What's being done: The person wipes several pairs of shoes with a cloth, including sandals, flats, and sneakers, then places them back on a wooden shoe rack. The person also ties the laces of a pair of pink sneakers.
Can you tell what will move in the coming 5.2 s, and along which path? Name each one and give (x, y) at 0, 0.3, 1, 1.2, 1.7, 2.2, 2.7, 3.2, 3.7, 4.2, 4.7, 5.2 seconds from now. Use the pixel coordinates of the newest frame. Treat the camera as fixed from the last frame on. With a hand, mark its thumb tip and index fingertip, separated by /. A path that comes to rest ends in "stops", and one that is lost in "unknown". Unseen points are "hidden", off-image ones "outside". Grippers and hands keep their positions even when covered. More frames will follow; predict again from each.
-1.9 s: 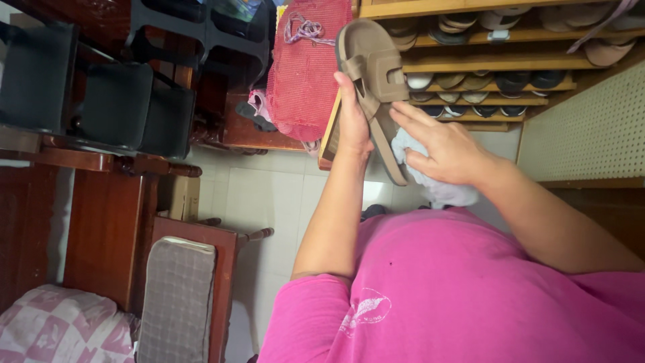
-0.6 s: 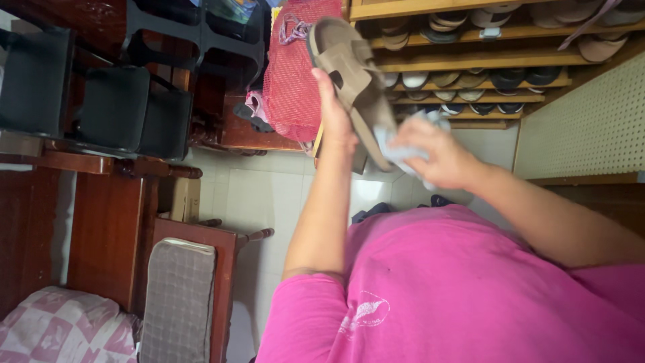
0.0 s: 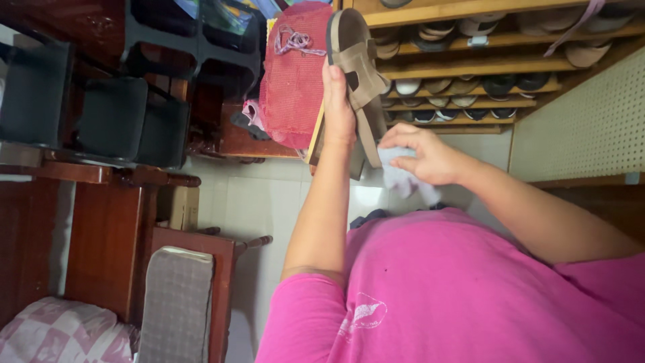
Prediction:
tan slide sandal: (359, 83) (363, 81) outside outside outside stops
tan slide sandal: (395, 3) (395, 3) (395, 3) (395, 3) outside outside outside (460, 81) (418, 116) (358, 105) (339, 83) (356, 56)
light grey cloth: (403, 171) (393, 183) (438, 137) (468, 49) (477, 5) (504, 62) (423, 104) (440, 146) (459, 128) (440, 137) (442, 91) (399, 136)
left hand: (332, 67)/(339, 46) (333, 70)/(339, 48) outside outside outside (363, 10)/outside (392, 31)/(433, 48) (400, 90)/(435, 103) (403, 139)/(412, 115) (370, 130)/(373, 87) (358, 95)/(357, 62) (385, 93)/(369, 71)
right hand: (395, 164)/(382, 151) (405, 150)/(396, 135) (456, 61)/(449, 51) outside outside outside (425, 107)/(433, 81) (434, 134)/(445, 106) (451, 116)/(451, 47) (452, 119)/(425, 102) (451, 77)/(469, 34) (403, 90)/(417, 79)

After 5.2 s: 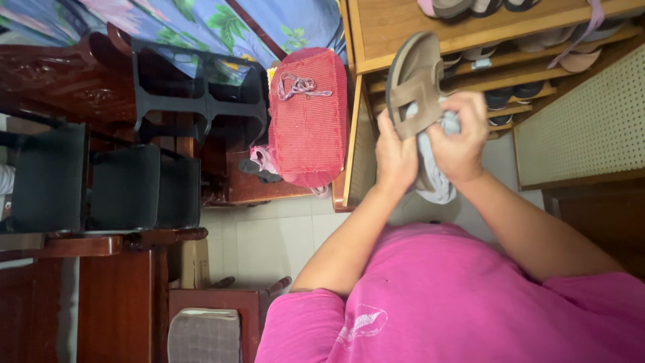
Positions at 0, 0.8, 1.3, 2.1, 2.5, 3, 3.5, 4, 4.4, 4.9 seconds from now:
tan slide sandal: (415, 101) (422, 112) (409, 105) (426, 158) (420, 125) (430, 115) (420, 113) (396, 130) (429, 126) (375, 81)
light grey cloth: (435, 161) (419, 81) (414, 136) (484, 69) (526, 67) (447, 130) (458, 147) (498, 136) (458, 93) (469, 141)
left hand: (413, 124)/(392, 104) (390, 98)/(424, 94) (369, 91)/(410, 83) (427, 104)/(436, 92) (373, 97)/(427, 92) (398, 99)/(436, 93) (387, 99)/(419, 88) (386, 120)/(402, 109) (419, 111)/(429, 102) (357, 68)/(356, 66)
right hand: (432, 118)/(446, 107) (424, 128)/(415, 103) (429, 145)/(413, 127) (467, 108)/(444, 85) (538, 65)/(544, 26) (454, 144)/(440, 112) (464, 152)/(446, 124) (516, 117)/(514, 82) (463, 121)/(460, 94) (450, 114)/(443, 85)

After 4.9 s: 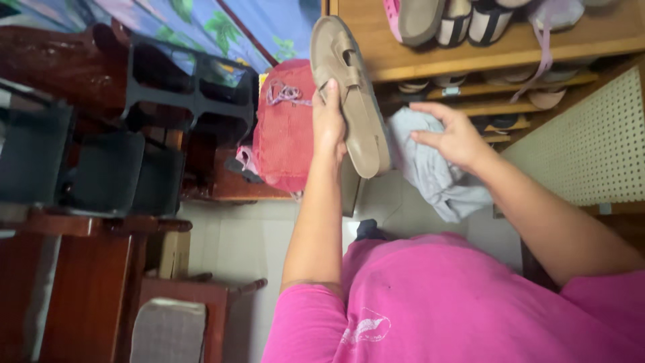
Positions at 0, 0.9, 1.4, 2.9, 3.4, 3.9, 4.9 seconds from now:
tan slide sandal: (420, 20) outside outside (346, 121) (351, 124) (375, 144) (488, 172)
tan slide sandal: (350, 96) (357, 7) outside (356, 25) (364, 37) (370, 123) (494, 161)
light grey cloth: (433, 163) (384, 42) stops
left hand: (332, 81)/(334, 79) outside outside (320, 94)/(328, 93) (301, 94)/(329, 89) (318, 103)/(342, 91) (394, 145)/(374, 130)
right hand: (415, 135)/(411, 107) outside outside (388, 48)/(400, 30) (408, 69)/(400, 58) (424, 157)/(415, 139) (521, 199)/(518, 186)

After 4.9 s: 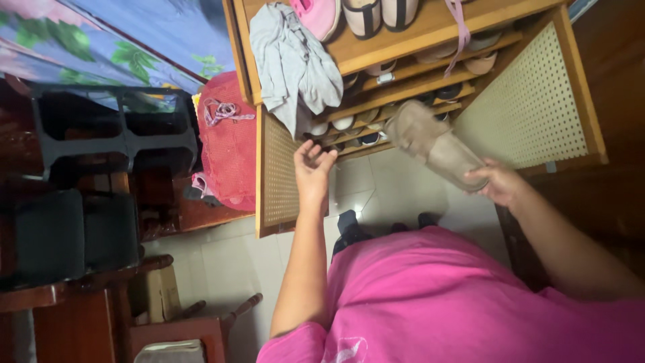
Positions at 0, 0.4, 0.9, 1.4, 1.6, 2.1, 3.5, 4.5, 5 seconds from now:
tan slide sandal: (433, 153) (437, 95) (430, 82) (427, 75) (435, 74) (441, 69) hidden hidden hidden
tan slide sandal: (435, 143) (442, 86) (435, 74) (430, 70) (438, 69) (444, 63) hidden hidden hidden
light grey cloth: (292, 66) (292, 66) (292, 66) (292, 66) (292, 66) (292, 66) (364, 25) (443, 58) (447, 62)
cream flat with black strap: (399, 14) (399, 14) (399, 14) (399, 14) (399, 14) (399, 14) hidden outside outside
cream flat with black strap: (363, 18) (363, 18) (363, 18) (363, 18) (363, 18) (363, 18) (363, 18) outside outside
left hand: (334, 155)/(312, 143) (331, 166)/(317, 155) (319, 170)/(309, 162) (319, 168)/(309, 161) (317, 168)/(308, 161) (317, 164)/(309, 157) (323, 15)/outside outside outside
right hand: (467, 174)/(464, 160) (448, 102)/(451, 102) (433, 82)/(428, 83) (431, 60)/(425, 55) (443, 60)/(436, 55) (470, 52)/(456, 60) (377, 16)/outside (452, 49)/(462, 32) (460, 47)/(471, 29)

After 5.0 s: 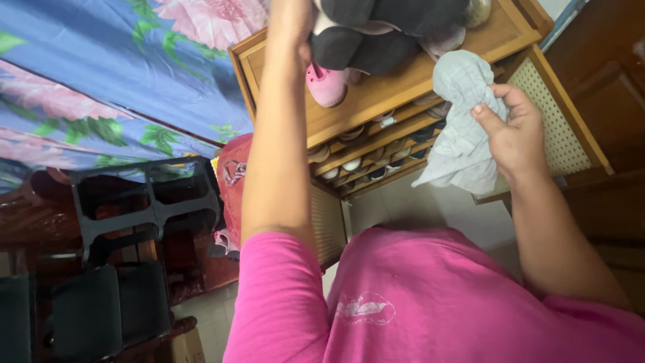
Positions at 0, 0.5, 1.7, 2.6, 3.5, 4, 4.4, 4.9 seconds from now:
light grey cloth: (464, 121) (427, 132) (433, 99) (490, 90) (398, 168) (461, 154) (451, 172) (476, 148)
cream flat with black strap: (393, 35) (310, 52) (322, 37) (411, 115) (417, 221) (416, 213) (442, 177) (431, 172)
cream flat with black strap: (343, 35) (276, 72) (283, 102) stops
left hand: outside (278, 56)/(272, 70) (318, 26)/(320, 28) (382, 104)/(415, 99) (419, 206)/(420, 196) (403, 239)/(413, 217) (437, 192)/(440, 186) (444, 231)/(430, 226)
right hand: (475, 107)/(483, 90) (434, 117)/(437, 102) (432, 94)/(439, 76) (485, 81)/(495, 57) (426, 194)/(417, 171) (469, 123)/(461, 118) (450, 158)/(431, 159) (458, 175)/(462, 155)

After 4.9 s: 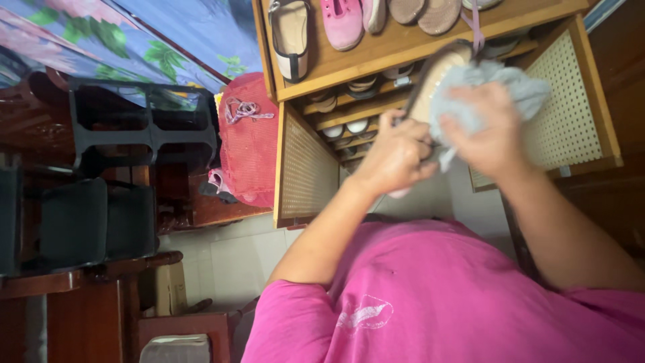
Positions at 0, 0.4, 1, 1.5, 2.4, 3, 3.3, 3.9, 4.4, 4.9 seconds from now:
light grey cloth: (484, 99) (503, 105) (472, 111) (443, 102) outside (460, 69) (477, 97) (473, 98) (432, 90) (373, 48)
cream flat with black strap: (433, 101) (408, 64) outside outside stops
cream flat with black strap: (290, 36) (290, 36) (290, 36) (302, 1) (358, 71) (410, 86) (439, 143) (419, 66) (412, 88) (294, 122)
left hand: (433, 166)/(420, 159) (412, 90)/(408, 90) outside outside (395, 21)/(428, 18) (416, 56)/(427, 86) (465, 170)/(450, 164) (387, 56)/(402, 45) (402, 79)/(430, 79) (316, 101)/(291, 88)
right hand: (460, 114)/(468, 91) (537, 58)/(552, 39) (486, 84)/(495, 66) (451, 81)/(459, 61) outside (479, 67)/(493, 32) (466, 59)/(470, 47) (497, 56)/(503, 48) (414, 117)/(422, 91) outside

